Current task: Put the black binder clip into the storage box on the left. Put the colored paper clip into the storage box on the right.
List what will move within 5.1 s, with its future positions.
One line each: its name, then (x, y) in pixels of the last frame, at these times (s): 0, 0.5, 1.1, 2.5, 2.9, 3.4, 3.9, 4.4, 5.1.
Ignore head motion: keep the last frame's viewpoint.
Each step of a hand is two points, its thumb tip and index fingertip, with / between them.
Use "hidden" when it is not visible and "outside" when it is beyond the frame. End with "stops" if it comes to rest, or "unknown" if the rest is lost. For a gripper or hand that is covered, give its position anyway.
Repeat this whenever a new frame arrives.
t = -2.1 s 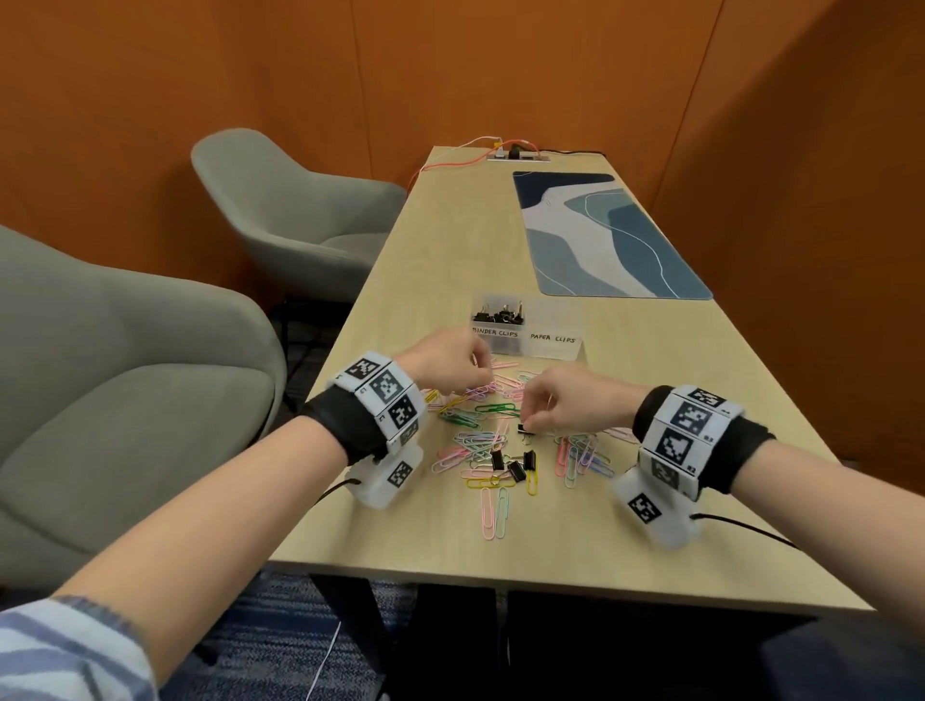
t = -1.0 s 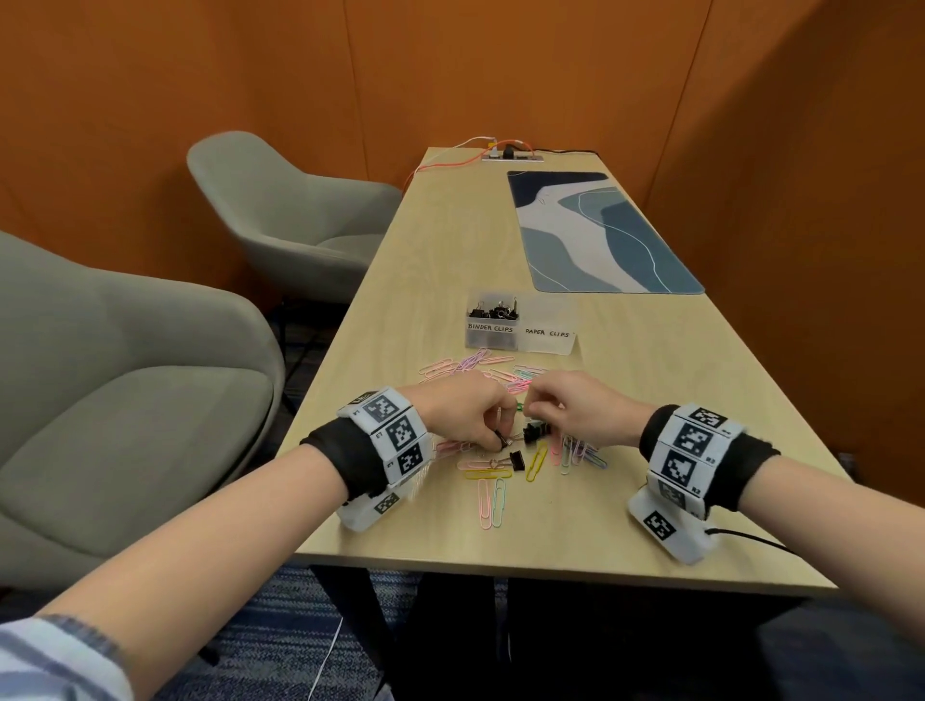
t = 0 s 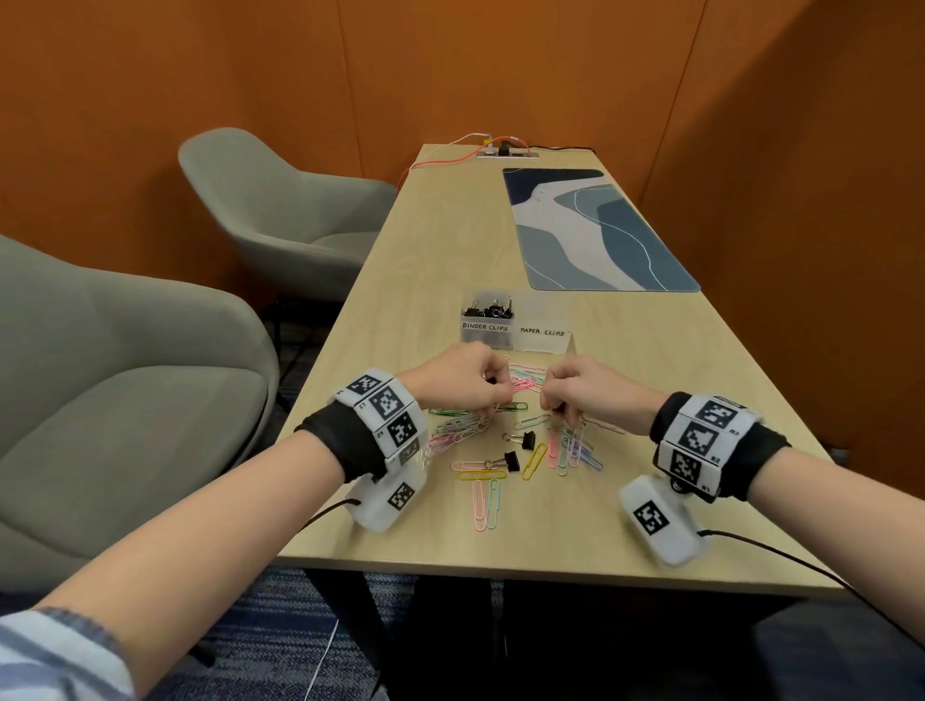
black binder clip: (529, 441) (526, 434) (559, 370) hidden hidden hidden hidden hidden hidden
bunch of colored paper clips: (462, 422) (462, 422) (462, 422) (462, 422) (479, 403) (469, 407) (486, 396) (488, 365) (489, 338)
bunch of mostly pink paper clips: (526, 380) (526, 380) (526, 380) (526, 380) (515, 400) (531, 413) (513, 392) (550, 360) (547, 295)
left hand: (506, 391)/(506, 400) (524, 476)/(506, 444) (501, 296)/(474, 299) (461, 357)/(451, 354) (488, 373)/(494, 376) (456, 463)/(450, 380) (482, 412)/(487, 379) (480, 373)/(474, 376) (484, 355)/(485, 357)
right hand: (550, 396)/(547, 407) (515, 448)/(523, 429) (551, 366)/(560, 373) (556, 365)/(546, 371) (523, 394)/(504, 386) (553, 483)/(553, 405) (518, 408)/(515, 384) (547, 381)/(548, 377) (542, 298)/(546, 293)

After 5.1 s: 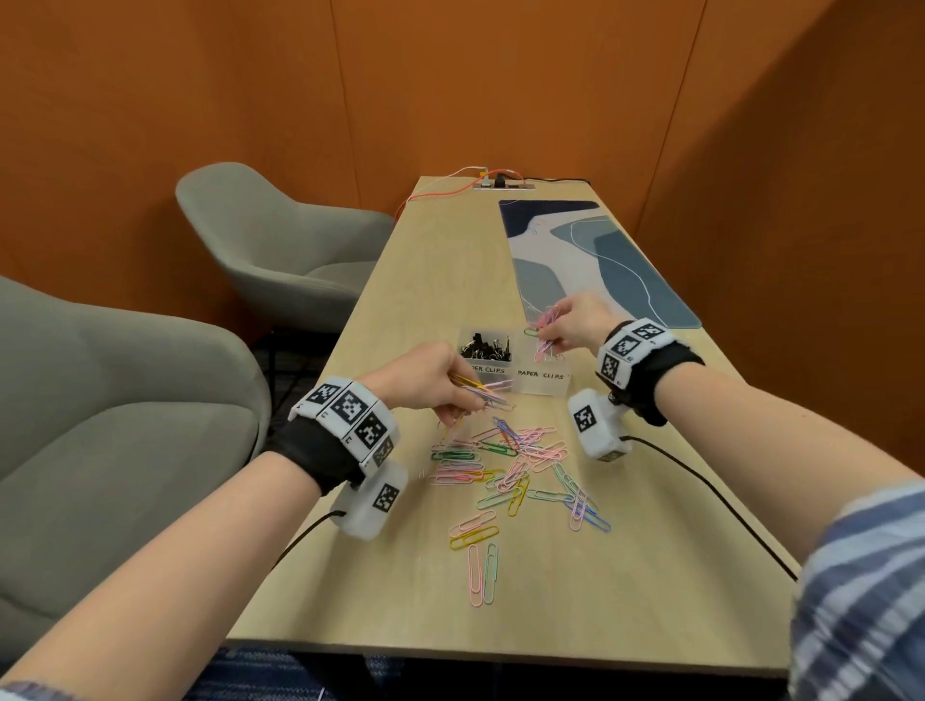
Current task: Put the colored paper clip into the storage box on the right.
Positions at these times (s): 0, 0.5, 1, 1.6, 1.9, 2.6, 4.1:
bunch of colored paper clips: (484, 389) (539, 318) hidden hidden hidden hidden hidden
bunch of mostly pink paper clips: (545, 341) (539, 360) (539, 360) (539, 360) (539, 360) (539, 360) hidden
bunch of pastel paper clips: (517, 445) (517, 445) (517, 445) (488, 458) (517, 471) (510, 450) (536, 353)
left hand: (480, 404)/(481, 405) (539, 336)/(534, 333) (541, 331)/(536, 323) (479, 369)/(480, 375) (496, 508)/(476, 433) (488, 448)/(496, 436) (544, 343)/(539, 341)
right hand: (540, 340)/(544, 335) (605, 333)/(573, 334) (587, 384)/(564, 387) (486, 471)/(484, 439) (542, 496)/(534, 429) (534, 445)/(530, 446) (608, 391)/(592, 395)

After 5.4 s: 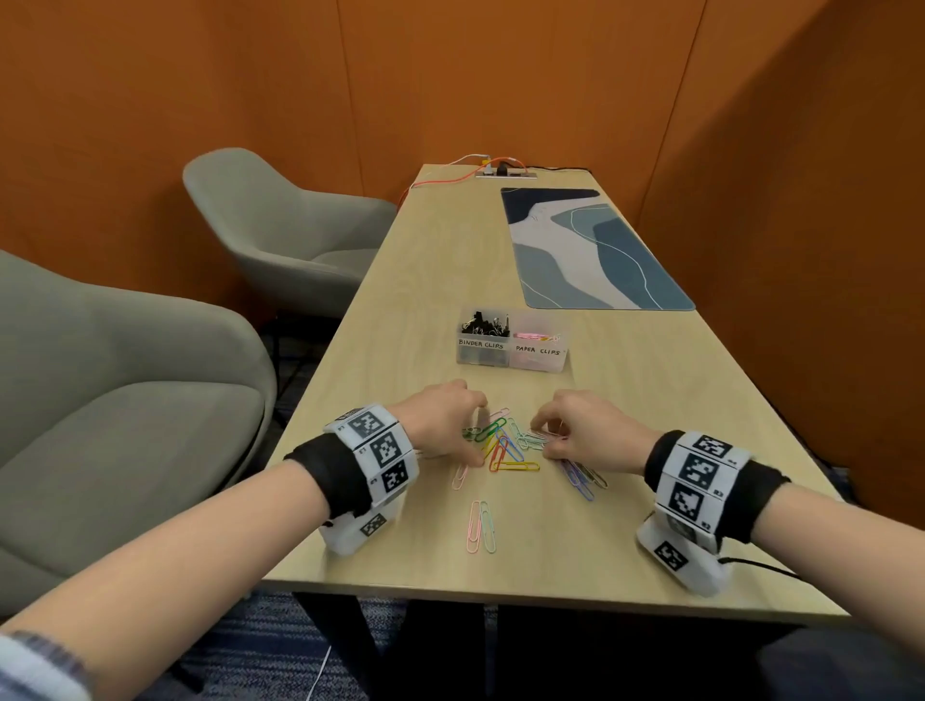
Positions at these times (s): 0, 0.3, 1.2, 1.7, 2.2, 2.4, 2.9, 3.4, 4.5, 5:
bunch of yellow, blue and red paper clips: (494, 441) (500, 436) (501, 402) (493, 381) (525, 311) (528, 332) hidden hidden hidden hidden
bunch of pink and green paper clips: (538, 437) (539, 442) (538, 401) (541, 315) (539, 333) hidden hidden hidden hidden hidden
bunch of blue, purple and green paper clips: (581, 478) (581, 478) (581, 478) (581, 478) (581, 478) (581, 478) (581, 478) (577, 468) (545, 460) (529, 454)
bunch of green and mixed paper clips: hidden hidden (447, 438) (447, 438) (447, 438) (447, 438) (447, 438) (460, 450) (472, 429) (488, 435)
yellow paper clip: hidden hidden hidden hidden hidden hidden hidden (488, 407) (487, 436) (495, 439)
left hand: (484, 466)/(485, 410) (504, 465)/(502, 407) (492, 403)/(498, 394) (477, 392)/(489, 377) (517, 329)/(519, 317) (531, 329)/(527, 327) (489, 362)/(489, 358) (457, 491)/(461, 432) (467, 439)/(492, 419) (482, 433)/(498, 424)
right hand: (540, 449)/(531, 422) (529, 485)/(537, 432) (554, 399)/(551, 406) (544, 316)/(542, 322) (579, 309)/(565, 313) (596, 355)/(583, 356) (541, 419)/(559, 427) (572, 507)/(588, 470) (541, 484)/(546, 448) (553, 440)/(546, 445)

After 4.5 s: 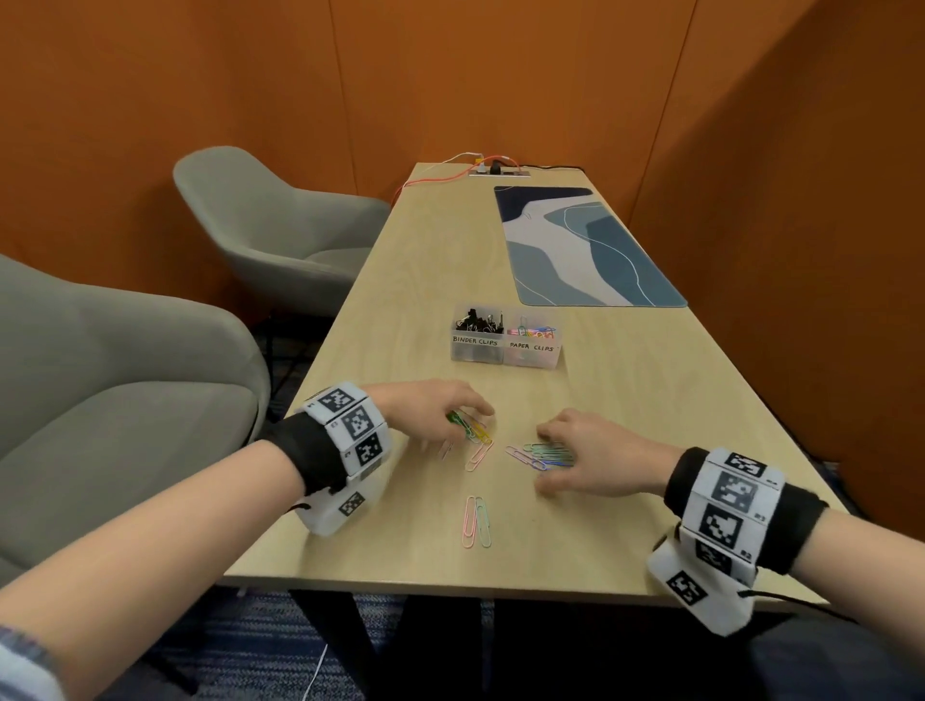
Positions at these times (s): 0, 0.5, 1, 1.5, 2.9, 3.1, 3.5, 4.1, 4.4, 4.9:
bunch of blue, purple and green paper clips: (539, 455) (523, 449) (543, 414) (534, 329) (534, 329) hidden hidden hidden hidden hidden
bunch of green and mixed paper clips: (467, 425) (482, 430) (488, 412) (478, 409) hidden hidden hidden hidden hidden hidden
pink paper clips: (468, 522) (468, 522) (468, 522) (468, 522) (472, 524) (482, 486) (474, 451) hidden hidden hidden
yellow paper clip: (481, 432) (490, 435) (495, 409) (497, 418) (537, 462) (536, 449) (534, 424) hidden hidden hidden
light pink paper clip: (477, 455) (477, 455) (477, 455) (477, 455) (475, 457) (491, 450) (505, 426) stops
left hand: (462, 435)/(487, 416) (476, 429)/(493, 420) (481, 413)/(479, 403) (481, 418)/(481, 404) (471, 531)/(493, 441) (484, 527)/(504, 435) (506, 438)/(484, 416) (475, 430)/(465, 430) (455, 430)/(459, 433) (456, 427)/(457, 421)
right hand: (536, 479)/(541, 444) (547, 435)/(540, 441) (557, 411)/(560, 422) (547, 307)/(539, 301) (514, 485)/(525, 470) (517, 481)/(518, 458) (532, 457)/(547, 444) (540, 420)/(527, 424) (538, 424)/(525, 418) (539, 426)/(521, 413)

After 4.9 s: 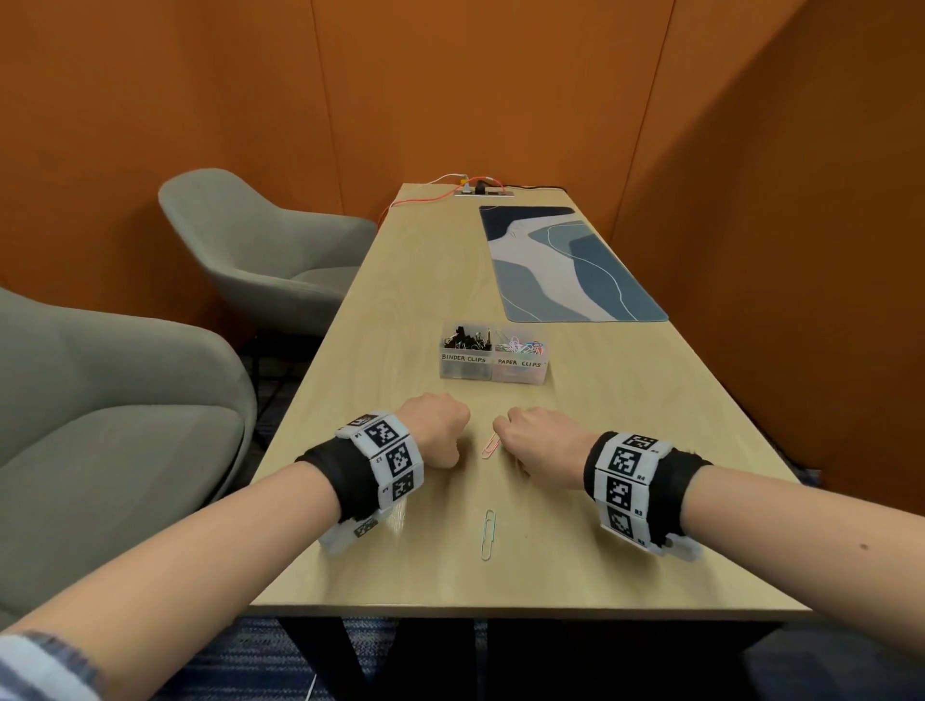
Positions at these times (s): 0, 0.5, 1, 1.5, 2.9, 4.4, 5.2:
pale green paper clip: (487, 535) (487, 535) (488, 511) (481, 375) hidden hidden hidden
yellow paper clip: hidden (506, 416) (506, 441) (514, 453) hidden (523, 346) hidden
light pink paper clip: (491, 447) (491, 447) (516, 452) hidden hidden (583, 458) (560, 414)
left hand: (446, 445)/(447, 438) (482, 527)/(508, 514) (479, 505)/(479, 499) (471, 387)/(469, 382) (512, 429)/(519, 434) (562, 464)/(572, 446) (553, 413)/(553, 411)
right hand: (528, 442)/(511, 429) (507, 421)/(502, 416) (520, 442)/(506, 440) (531, 457)/(523, 456) (555, 443)/(550, 444) (589, 329)/(569, 336) (617, 347)/(606, 350)

